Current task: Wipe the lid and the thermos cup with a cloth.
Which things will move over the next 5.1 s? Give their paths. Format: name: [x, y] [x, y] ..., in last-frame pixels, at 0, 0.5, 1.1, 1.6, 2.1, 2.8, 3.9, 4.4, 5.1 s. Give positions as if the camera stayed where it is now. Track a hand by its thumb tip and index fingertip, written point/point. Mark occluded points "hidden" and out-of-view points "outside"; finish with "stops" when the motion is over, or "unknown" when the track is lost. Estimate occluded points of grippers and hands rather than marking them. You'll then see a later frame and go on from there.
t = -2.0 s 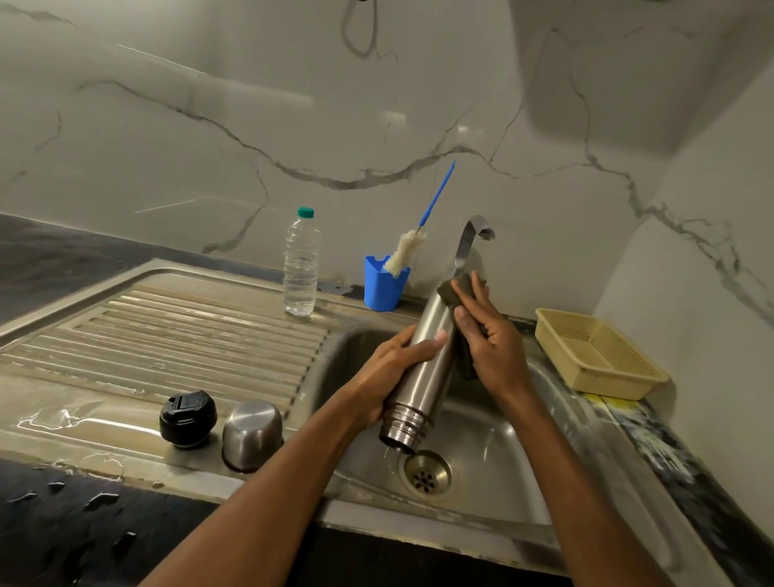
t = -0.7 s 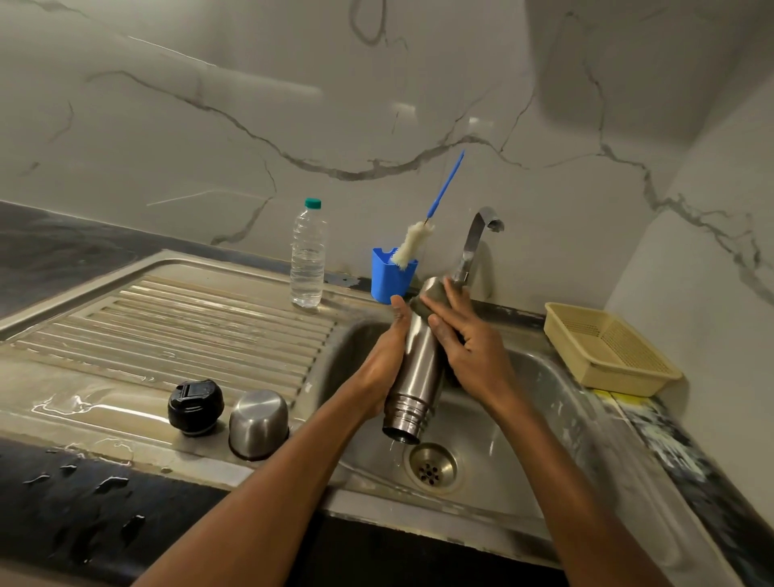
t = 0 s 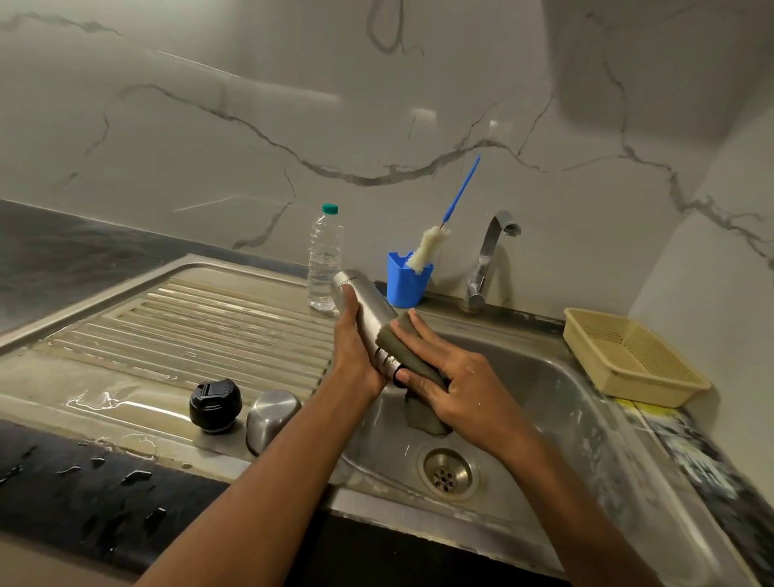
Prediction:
stainless steel thermos body: [371, 322] [383, 300] [390, 297] [369, 300] [402, 327] [434, 358] [434, 341] [368, 307] [171, 264]
dark green cloth: [414, 373] [442, 350] [457, 371] [455, 406] [554, 328] [641, 334] [621, 356] stops
left hand: [360, 285]/[398, 306] [387, 285]/[389, 298] [406, 292]/[393, 296] [386, 289]/[375, 291] [421, 306]/[411, 316] [444, 327]/[446, 344] [434, 310]/[436, 319] [359, 277]/[402, 294] [180, 330]/[159, 276]
right hand: [401, 376]/[397, 316] [459, 353]/[457, 299] [455, 348]/[446, 321] [436, 378]/[430, 368] [557, 303]/[554, 297] [637, 309]/[645, 323] [552, 285]/[546, 279] [341, 348]/[340, 261] [100, 211]/[186, 165]

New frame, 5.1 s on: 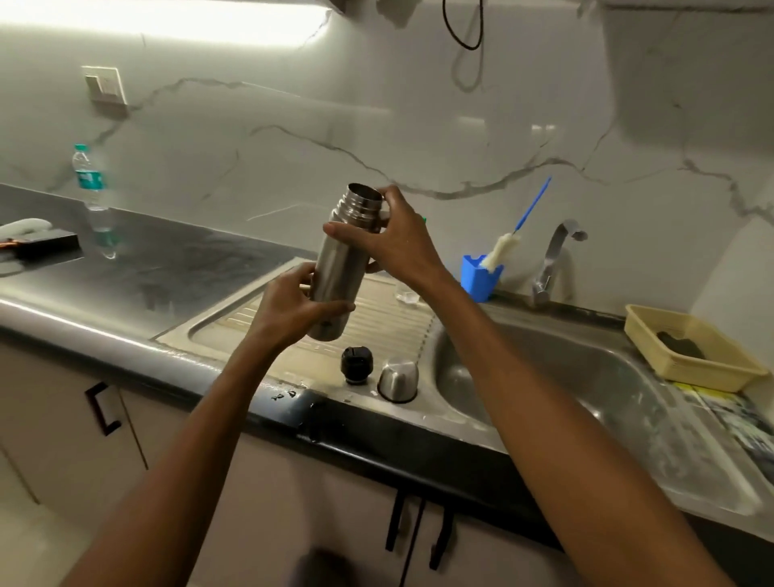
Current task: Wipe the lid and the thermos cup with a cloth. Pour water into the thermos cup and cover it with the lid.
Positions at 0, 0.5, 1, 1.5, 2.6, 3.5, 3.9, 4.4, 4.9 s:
stainless steel thermos body: [342, 264] [318, 307] stops
clear unlabelled plastic bottle: [413, 263] [413, 263] [413, 263] [413, 263] [474, 283] [491, 312] [478, 308] [467, 319] [442, 278]
teal bottle cap: [419, 221] [419, 221] [419, 221] [419, 221] [481, 214] [478, 227] [457, 235] [445, 235] [349, 255]
left hand: [350, 307]/[329, 272] [337, 341]/[313, 316] [331, 337]/[283, 296] [400, 310]/[409, 294] [472, 210]/[472, 229] [511, 216]/[508, 210] [483, 211]/[470, 203] [463, 226]/[468, 220] [311, 193]/[319, 191]
right hand: [328, 231]/[362, 199] [298, 271]/[323, 247] [355, 246]/[362, 244] [412, 276]/[438, 259] [462, 276]/[466, 263] [458, 308]/[480, 282] [448, 299]/[482, 266] [437, 312]/[467, 282] [414, 285]/[435, 229]

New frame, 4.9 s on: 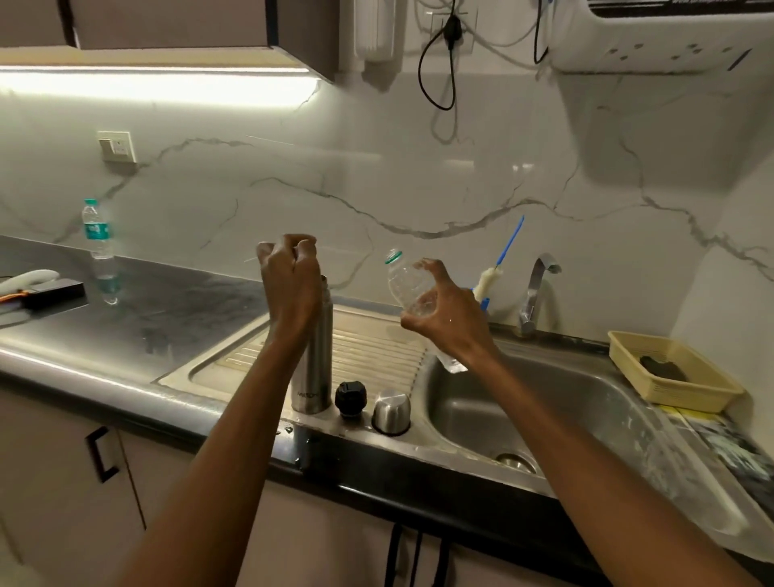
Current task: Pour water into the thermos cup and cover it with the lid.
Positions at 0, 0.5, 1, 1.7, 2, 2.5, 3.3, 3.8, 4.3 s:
clear unlabelled plastic bottle: [426, 312] [390, 287] [392, 282] [391, 272] [393, 264] [393, 253] [385, 236] [379, 227] [371, 220]
teal bottle cap: [339, 294] [265, 311] hidden hidden hidden hidden hidden hidden hidden
left hand: [304, 241]/[312, 239] [339, 328]/[299, 304] [336, 330]/[305, 314] stops
right hand: [400, 319]/[417, 268] [362, 308]/[361, 255] [374, 298]/[361, 248] [378, 286]/[357, 238] [380, 280]/[357, 232] [381, 274]/[352, 228] [379, 260]/[336, 226] [376, 252]/[331, 226] [374, 248]/[324, 229]

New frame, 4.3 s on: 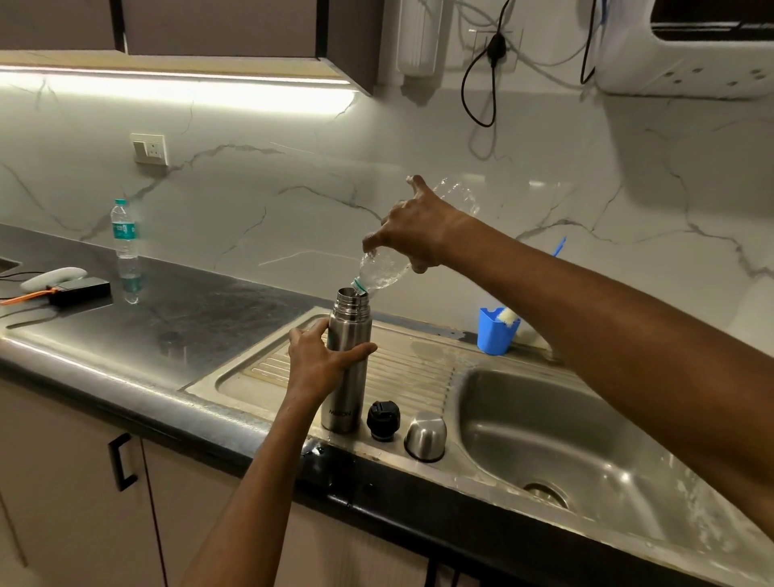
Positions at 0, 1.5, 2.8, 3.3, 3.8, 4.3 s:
clear unlabelled plastic bottle: [417, 236] [423, 234] [550, 408] [570, 409] [578, 424] [574, 404]
teal bottle cap: hidden hidden [562, 334] [586, 339] [608, 344] [567, 322]
left hand: [376, 350]/[344, 330] [380, 344]/[326, 317] [529, 334]/[523, 324] [538, 334]/[538, 331] [536, 338]/[551, 334] [553, 324]/[552, 316]
right hand: [418, 265]/[368, 243] [416, 259]/[370, 223] [499, 395]/[520, 357] [512, 398]/[537, 356] [522, 407]/[530, 375] [513, 386]/[543, 346]

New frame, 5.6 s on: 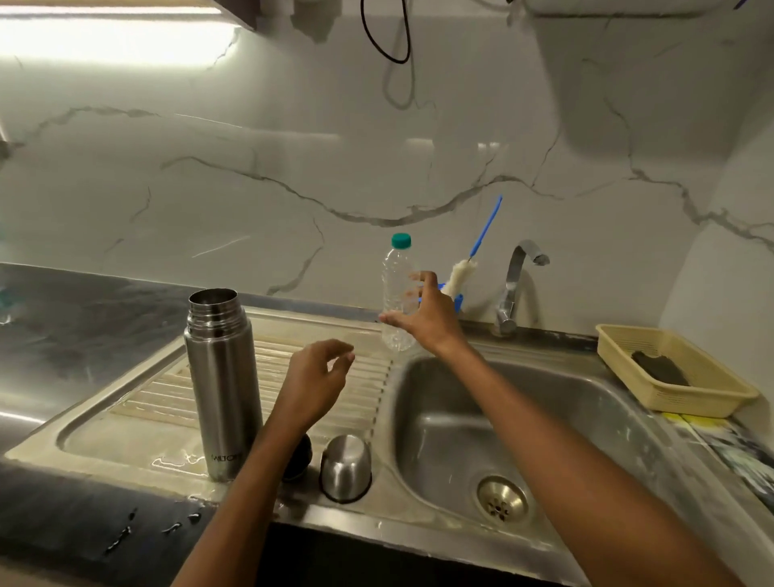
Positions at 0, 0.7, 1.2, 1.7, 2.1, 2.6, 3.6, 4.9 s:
stainless steel thermos body: [224, 385] [224, 385] [224, 385] [224, 385] [224, 385] [253, 387] [288, 389] [288, 395]
clear unlabelled plastic bottle: [400, 297] [331, 294] [294, 373] stops
teal bottle cap: [402, 241] [364, 255] stops
black thermos stopper: [299, 456] [299, 456] [299, 456] [299, 456] [285, 454] [329, 319] [274, 282] [271, 309]
left hand: [350, 353]/[352, 347] [344, 356]/[349, 357] [332, 355]/[339, 346] [269, 332]/[269, 307] [269, 366]/[170, 324] [294, 371]/[243, 345] [320, 383]/[267, 346] [321, 385]/[266, 345]
right hand: [379, 317]/[409, 282] [353, 315]/[379, 299] [377, 320]/[413, 290] [272, 458]/[291, 409] [263, 470]/[278, 424] [328, 327]/[331, 276] [293, 287]/[245, 268] [285, 316]/[245, 302]

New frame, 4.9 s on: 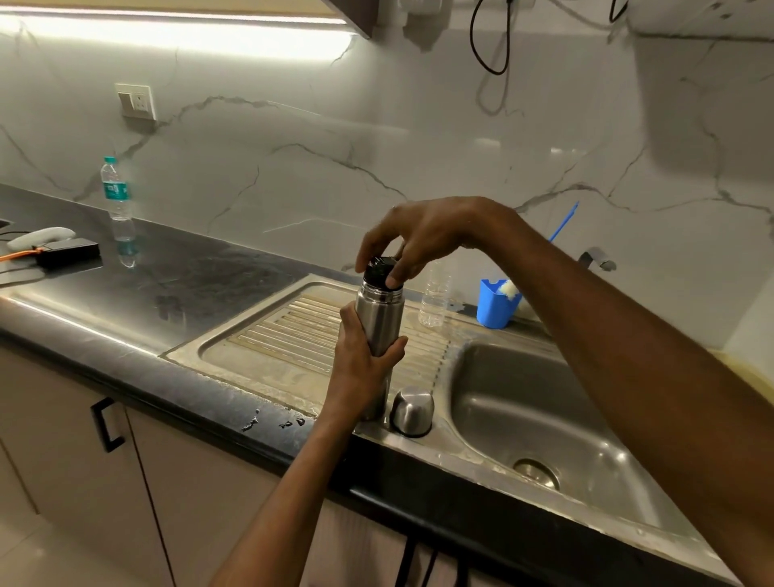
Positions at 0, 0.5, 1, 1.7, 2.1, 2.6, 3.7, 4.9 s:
stainless steel thermos body: [377, 345] [377, 346] [377, 346] [376, 346] [378, 346] [376, 344] [401, 358] [408, 355]
black thermos stopper: [382, 272] [384, 279] [381, 274] [380, 273] [384, 283] [383, 272] [407, 281] hidden
steel thermos cup lid: [412, 411] [412, 411] [412, 411] [412, 411] [412, 411] [412, 411] [458, 236] [415, 284]
left hand: [405, 340]/[366, 302] [405, 340]/[368, 304] [404, 339]/[366, 304] [403, 339]/[365, 305] [404, 337]/[368, 308] [404, 338]/[366, 309] [434, 346]/[394, 313] [437, 347]/[399, 320]
right hand: [392, 279]/[361, 265] [358, 274]/[390, 269] [384, 287]/[363, 266] [375, 287]/[361, 263] [357, 271]/[381, 261] [397, 302]/[408, 304] [476, 262]/[449, 211] [428, 293]/[402, 263]

